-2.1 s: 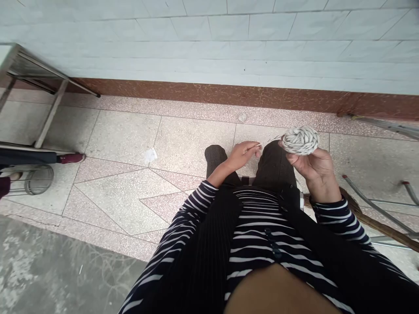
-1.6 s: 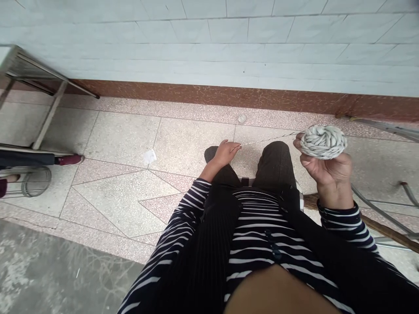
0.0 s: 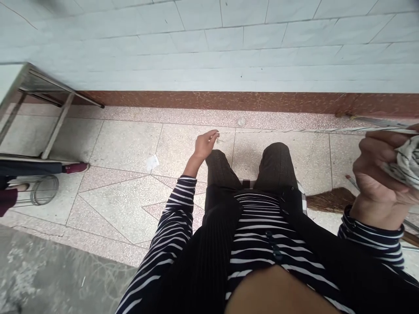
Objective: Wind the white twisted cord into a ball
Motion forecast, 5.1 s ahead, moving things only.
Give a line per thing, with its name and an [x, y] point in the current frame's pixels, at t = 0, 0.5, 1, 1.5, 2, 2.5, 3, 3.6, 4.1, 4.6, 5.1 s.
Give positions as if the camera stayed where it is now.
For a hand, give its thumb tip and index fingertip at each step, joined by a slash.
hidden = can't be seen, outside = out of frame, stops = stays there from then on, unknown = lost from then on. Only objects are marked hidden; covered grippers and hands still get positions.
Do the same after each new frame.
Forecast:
ball of white twisted cord: [409, 160] [318, 139] [283, 141] [282, 140] [285, 141] [302, 135] [300, 135] [295, 138] [292, 139] [266, 149] [265, 163]
left hand: [217, 133]/[219, 134] [241, 125]/[245, 120] [272, 144]/[273, 136] [264, 144]/[263, 136] [269, 143]/[267, 138] [257, 147]/[255, 151] [264, 161]/[266, 159] [258, 155]/[257, 160] [255, 155]/[253, 164] [257, 163]/[256, 167] [253, 157]/[255, 159]
right hand: outside/[403, 125] [321, 148]/[310, 128] [285, 146]/[280, 130] [281, 145]/[276, 129] [283, 146]/[274, 132] [301, 139]/[290, 131] [298, 138]/[288, 127] [294, 142]/[283, 131] [293, 142]/[284, 130] [265, 154]/[263, 142] [266, 170]/[265, 154]

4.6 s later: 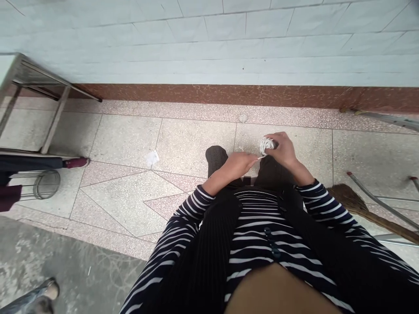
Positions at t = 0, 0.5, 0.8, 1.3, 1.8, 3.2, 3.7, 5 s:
ball of white twisted cord: [267, 146] [266, 160] [283, 143] [289, 138] [288, 125] [385, 94] [280, 116] [278, 132]
left hand: [257, 160]/[257, 164] [254, 153]/[256, 156] [257, 163]/[257, 168] [251, 155]/[252, 160] [258, 162]/[257, 164] [225, 130]/[227, 134] [273, 132]/[274, 128] [258, 148]/[257, 156]
right hand: [266, 150]/[264, 138] [267, 168]/[266, 151] [279, 150]/[280, 136] [287, 142]/[291, 133] [281, 130]/[293, 121] [383, 98]/[385, 83] [276, 125]/[290, 108] [275, 138]/[280, 126]

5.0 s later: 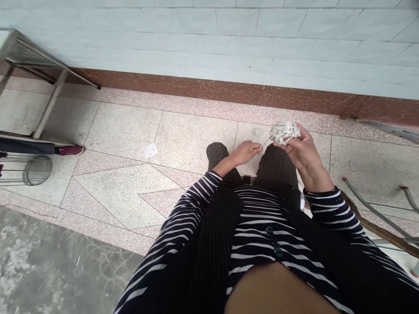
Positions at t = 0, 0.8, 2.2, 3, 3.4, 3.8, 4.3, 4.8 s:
ball of white twisted cord: [284, 133] [270, 147] [284, 147] [295, 114] [270, 152] [293, 129] [301, 125] [314, 110]
left hand: [261, 148]/[259, 155] [263, 137]/[266, 139] [246, 124]/[251, 124] [270, 148]/[267, 156] [266, 135]/[265, 140] [264, 133]/[267, 132] [264, 140]/[266, 136] [265, 140]/[263, 147]
right hand: [281, 138]/[286, 127] [271, 153]/[269, 142] [281, 153]/[279, 139] [279, 119]/[296, 109] [275, 157]/[270, 145] [295, 140]/[294, 119] [300, 135]/[299, 117] [308, 118]/[316, 104]

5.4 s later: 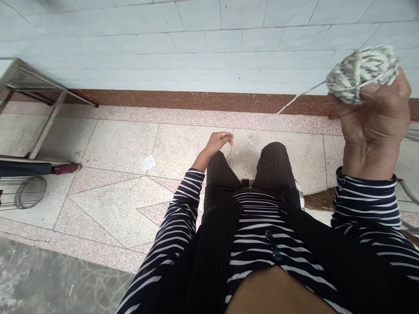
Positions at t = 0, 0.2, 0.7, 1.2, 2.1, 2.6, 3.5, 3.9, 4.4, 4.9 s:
ball of white twisted cord: [362, 74] [292, 106] [287, 112] [260, 148] [276, 122] [265, 155] [273, 151] [271, 140] [283, 120] [266, 130]
left hand: [232, 138]/[234, 138] [249, 129]/[249, 123] [261, 147]/[255, 154] [259, 135]/[259, 141] [256, 151]/[254, 156] [250, 141]/[250, 148] [251, 139]/[250, 147] [248, 142]/[250, 141] [252, 142]/[250, 151] [257, 148]/[255, 154]
right hand: [347, 90]/[363, 70] [292, 114]/[298, 94] [272, 120]/[287, 107] [264, 155]/[261, 143] [266, 131]/[279, 120] [272, 160]/[264, 146] [279, 157]/[269, 137] [277, 152]/[272, 130] [280, 130]/[283, 111] [259, 136]/[264, 123]

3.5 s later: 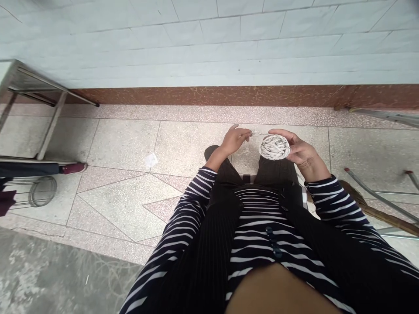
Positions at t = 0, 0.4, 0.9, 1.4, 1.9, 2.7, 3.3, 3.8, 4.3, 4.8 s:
ball of white twisted cord: [274, 147] [272, 135] [284, 113] [267, 124] [267, 145] [317, 104] [291, 121] [286, 124] [281, 114] [262, 150]
left hand: [252, 134]/[251, 143] [249, 137]/[251, 136] [253, 137]/[251, 146] [257, 143]/[256, 150] [246, 136]/[247, 143] [231, 104]/[232, 105] [257, 124]/[261, 115] [255, 142]/[253, 149] [256, 151]/[256, 158] [254, 137]/[256, 139]
right hand: [280, 152]/[270, 132] [278, 147]/[273, 125] [281, 124]/[284, 104] [260, 131]/[265, 117] [275, 151]/[263, 134] [328, 112]/[302, 87] [296, 130]/[283, 106] [291, 128]/[287, 112] [272, 126]/[282, 113] [267, 154]/[263, 143]

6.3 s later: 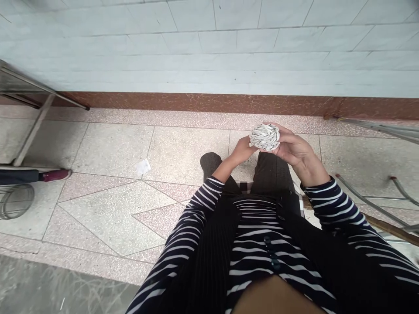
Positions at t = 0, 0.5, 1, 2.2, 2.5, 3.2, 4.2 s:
ball of white twisted cord: [264, 137] [296, 109] [354, 70] [273, 126] [284, 120] [312, 99] [280, 113]
left hand: [260, 146]/[262, 143] [242, 146]/[241, 154] [232, 147]/[235, 152] [266, 136]/[267, 133] [254, 152]/[255, 159] [242, 152]/[243, 157] [253, 151]/[248, 162]
right hand: [271, 141]/[264, 127] [306, 110]/[308, 89] [358, 81]/[376, 34] [277, 126]/[275, 117] [281, 125]/[289, 113] [317, 104]/[315, 90] [274, 120]/[283, 106]

